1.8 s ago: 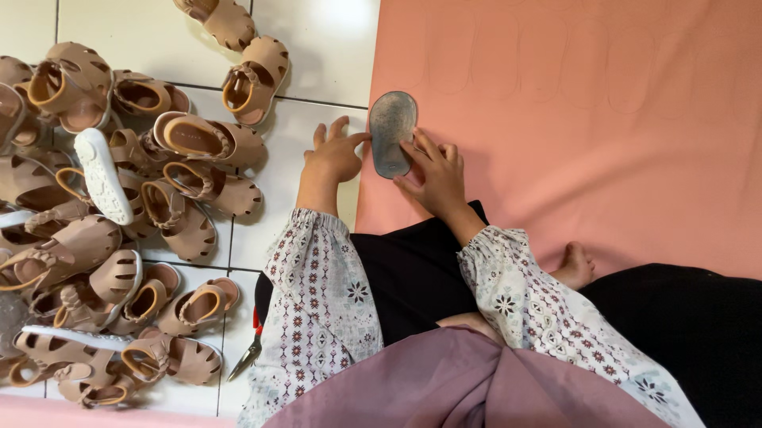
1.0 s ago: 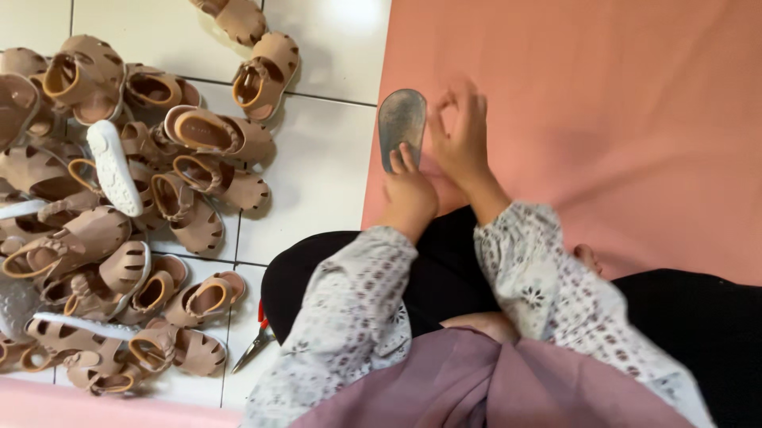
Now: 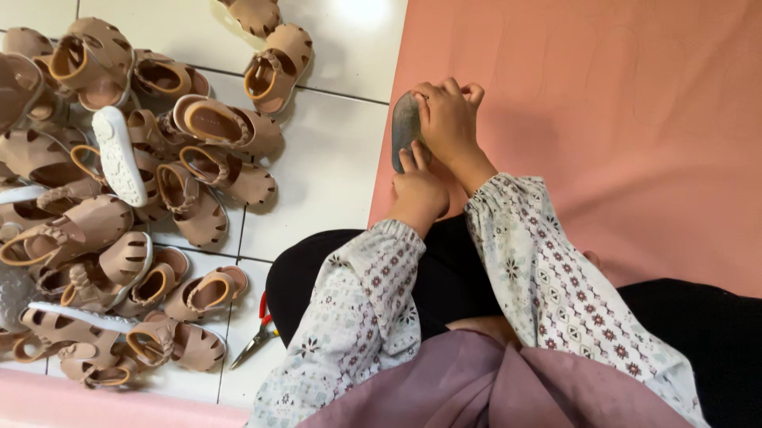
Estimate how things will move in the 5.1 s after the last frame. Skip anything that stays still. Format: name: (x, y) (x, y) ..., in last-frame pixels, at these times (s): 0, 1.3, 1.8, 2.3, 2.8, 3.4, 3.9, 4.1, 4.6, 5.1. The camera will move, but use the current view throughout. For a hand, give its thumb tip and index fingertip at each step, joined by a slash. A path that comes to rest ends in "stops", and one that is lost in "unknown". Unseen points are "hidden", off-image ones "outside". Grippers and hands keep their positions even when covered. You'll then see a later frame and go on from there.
grey metal sole template: (411, 131) (415, 129) (412, 131) (409, 130) (410, 132) (464, 140) (455, 143) (454, 143) (452, 142) (448, 137)
thin marking pen: hidden hidden hidden hidden hidden hidden (525, 184) (525, 186) (524, 186) (502, 138)
left hand: (434, 206)/(427, 159) (456, 200)/(446, 164) (429, 193)/(427, 171) (396, 136)/(415, 148) (402, 135)/(414, 134) (401, 146)/(402, 133) (396, 146)/(399, 137) (396, 148)/(399, 139) (445, 186)/(452, 162) (465, 199)/(459, 165)
right hand: (419, 95)/(415, 95) (406, 146)/(403, 161) (441, 80)/(434, 88) (409, 161)/(404, 162) (438, 131)/(438, 130) (494, 156)/(499, 156) (454, 191)/(463, 159) (454, 193)/(463, 160) (455, 194)/(461, 159) (453, 152)/(443, 158)

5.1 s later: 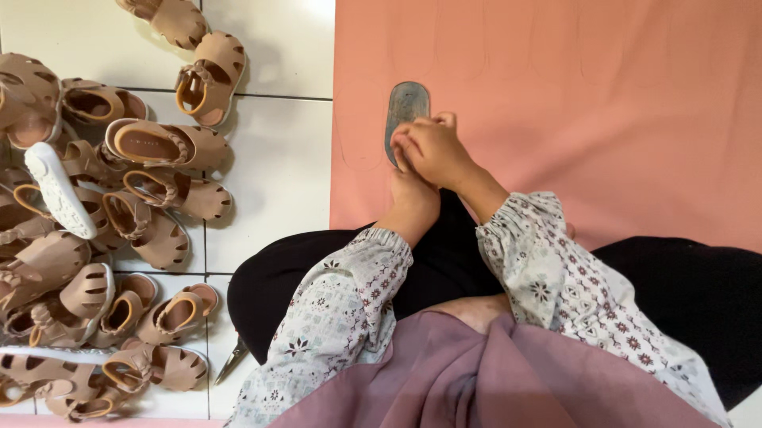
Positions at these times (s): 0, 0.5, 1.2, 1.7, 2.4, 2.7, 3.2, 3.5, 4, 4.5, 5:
grey metal sole template: (407, 121) (408, 124) (414, 125) (409, 125) (441, 89) (456, 123) (447, 130) (447, 130) (444, 128) (445, 125) (451, 129)
thin marking pen: (455, 116) (423, 65) hidden hidden hidden (524, 171) (524, 164) (523, 165) (522, 164) hidden hidden
left hand: (431, 182)/(422, 148) (427, 191)/(421, 170) (405, 114)/(414, 110) (420, 167)/(421, 147) (423, 179)/(426, 162) (413, 173)/(418, 150) (402, 180)/(423, 148) (403, 181)/(424, 147) (444, 183)/(446, 159) (464, 201)/(460, 175) (468, 199)/(456, 169)
right hand: (405, 136)/(397, 143) (418, 65)/(410, 71) (422, 155)/(424, 157) (428, 80)/(423, 85) (462, 90)/(476, 77) (467, 173)/(469, 142) (452, 179)/(461, 151) (451, 179)/(461, 151) (457, 175)/(463, 151) (439, 137)/(436, 150) (481, 91)/(479, 90)

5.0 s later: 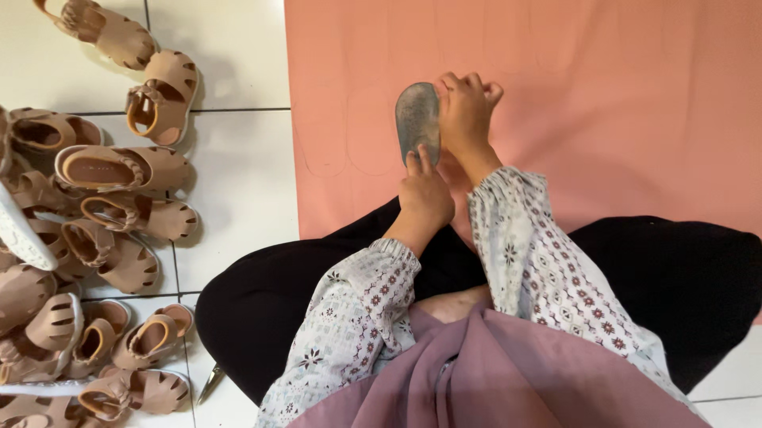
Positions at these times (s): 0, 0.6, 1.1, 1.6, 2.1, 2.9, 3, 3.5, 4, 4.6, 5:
grey metal sole template: (418, 125) (413, 126) (412, 125) (407, 127) (415, 124) (412, 127) (411, 127) (471, 143) (450, 125) stops
thin marking pen: hidden hidden hidden hidden hidden hidden (469, 123) (495, 139) (519, 155) (522, 156) (506, 149)
left hand: (441, 194)/(428, 164) (431, 197)/(420, 159) (436, 195)/(423, 162) (447, 190)/(433, 161) (434, 182)/(427, 166) (403, 142)/(409, 131) (410, 156)/(401, 131) (415, 161)/(417, 141) (371, 148)/(367, 130) (448, 172)/(451, 150) (461, 192)/(460, 153)
right hand: (442, 86)/(441, 84) (439, 131)/(438, 96) (450, 108)/(452, 105) (408, 104)/(405, 116) (449, 127)/(446, 126) (441, 144)/(437, 148) (460, 129)/(459, 131) (491, 131)/(507, 109) (458, 173)/(457, 138) (458, 172)/(466, 149) (471, 151)/(471, 149)

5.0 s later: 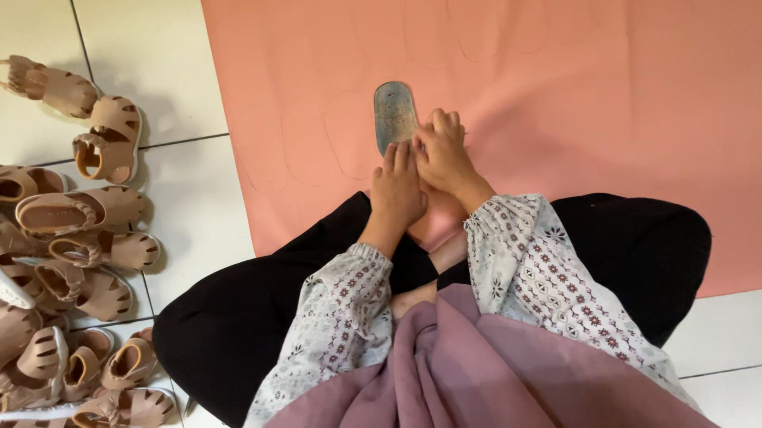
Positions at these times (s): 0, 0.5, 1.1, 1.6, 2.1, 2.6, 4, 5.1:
grey metal sole template: (396, 121) (404, 120) (411, 118) (409, 121) (403, 122) (401, 125) (433, 118) (434, 113)
thin marking pen: (454, 139) (431, 134) (402, 128) (405, 114) (407, 100) (410, 86) (512, 136) (512, 136)
left hand: (420, 187)/(413, 148) (426, 194)/(422, 164) (438, 190)/(433, 161) (434, 183)/(428, 155) (388, 141)/(406, 132) (409, 170)/(412, 146) (384, 160)/(371, 130) (449, 179)/(446, 144)
right hand: (420, 146)/(420, 143) (405, 134)/(406, 135) (393, 128)/(392, 138) (416, 67)/(413, 74) (404, 155)/(405, 155) (408, 87)/(399, 89) (449, 167)/(440, 124) (451, 159)/(441, 119)

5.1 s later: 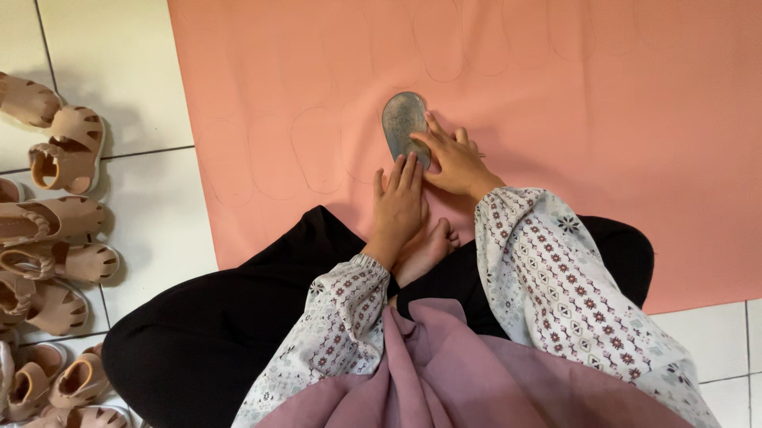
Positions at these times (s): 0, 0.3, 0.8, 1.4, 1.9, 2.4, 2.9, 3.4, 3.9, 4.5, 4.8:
grey metal sole template: (406, 131) (405, 130) (404, 133) (408, 129) (401, 132) (398, 131) (403, 134) (457, 122) (442, 133) stops
thin marking pen: (481, 155) hidden hidden hidden hidden hidden hidden hidden (516, 143) (517, 143) hidden
left hand: (420, 195)/(418, 161) (421, 197)/(419, 162) (443, 199)/(431, 169) (420, 179)/(422, 169) (389, 129)/(398, 128) (387, 127)/(395, 127) (404, 172)/(398, 143) (388, 159)/(378, 128) (386, 160)/(375, 127) (439, 180)/(440, 148) (454, 197)/(453, 164)
right hand: (424, 175)/(413, 137) (432, 142)/(421, 113) (399, 132)/(394, 138) (435, 151)/(428, 149) (407, 153)/(412, 156) (396, 148)/(394, 148) (438, 120)/(437, 113) (471, 146)/(476, 137) (457, 178)/(452, 132) (458, 176)/(452, 128) (475, 113)/(477, 116)

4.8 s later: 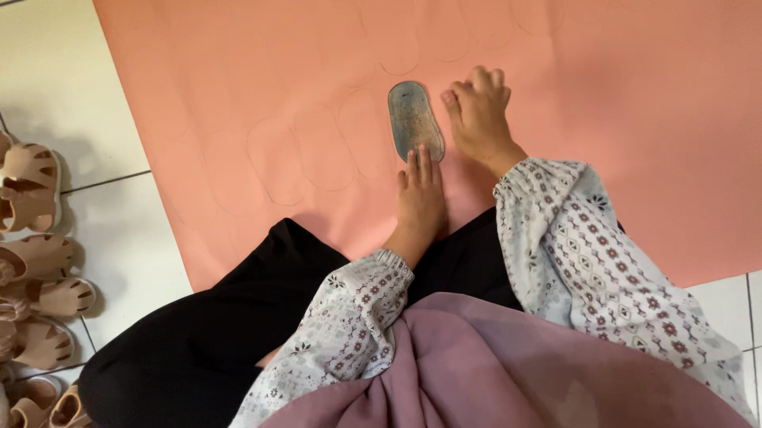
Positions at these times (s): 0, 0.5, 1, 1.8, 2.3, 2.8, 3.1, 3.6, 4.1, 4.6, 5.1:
grey metal sole template: (414, 121) (413, 121) (412, 120) (415, 122) (413, 120) (411, 122) (408, 122) (463, 122) (450, 117) stops
left hand: (436, 189)/(432, 154) (433, 194)/(428, 151) (437, 179)/(430, 152) (440, 184)/(431, 152) (409, 164)/(421, 142) (428, 183)/(424, 156) (425, 188)/(424, 155) (409, 168)/(398, 127) (428, 173)/(432, 130) (429, 172)/(426, 127) (464, 181)/(458, 153)
right hand: (445, 100)/(449, 102) (437, 160)/(428, 105) (432, 104)/(433, 104) (424, 68)/(415, 66) (426, 155)/(424, 158) (414, 83)/(405, 90) (411, 106)/(405, 75) (484, 159)/(486, 142) (474, 159)/(464, 119) (472, 159)/(462, 117) (474, 100)/(478, 96)

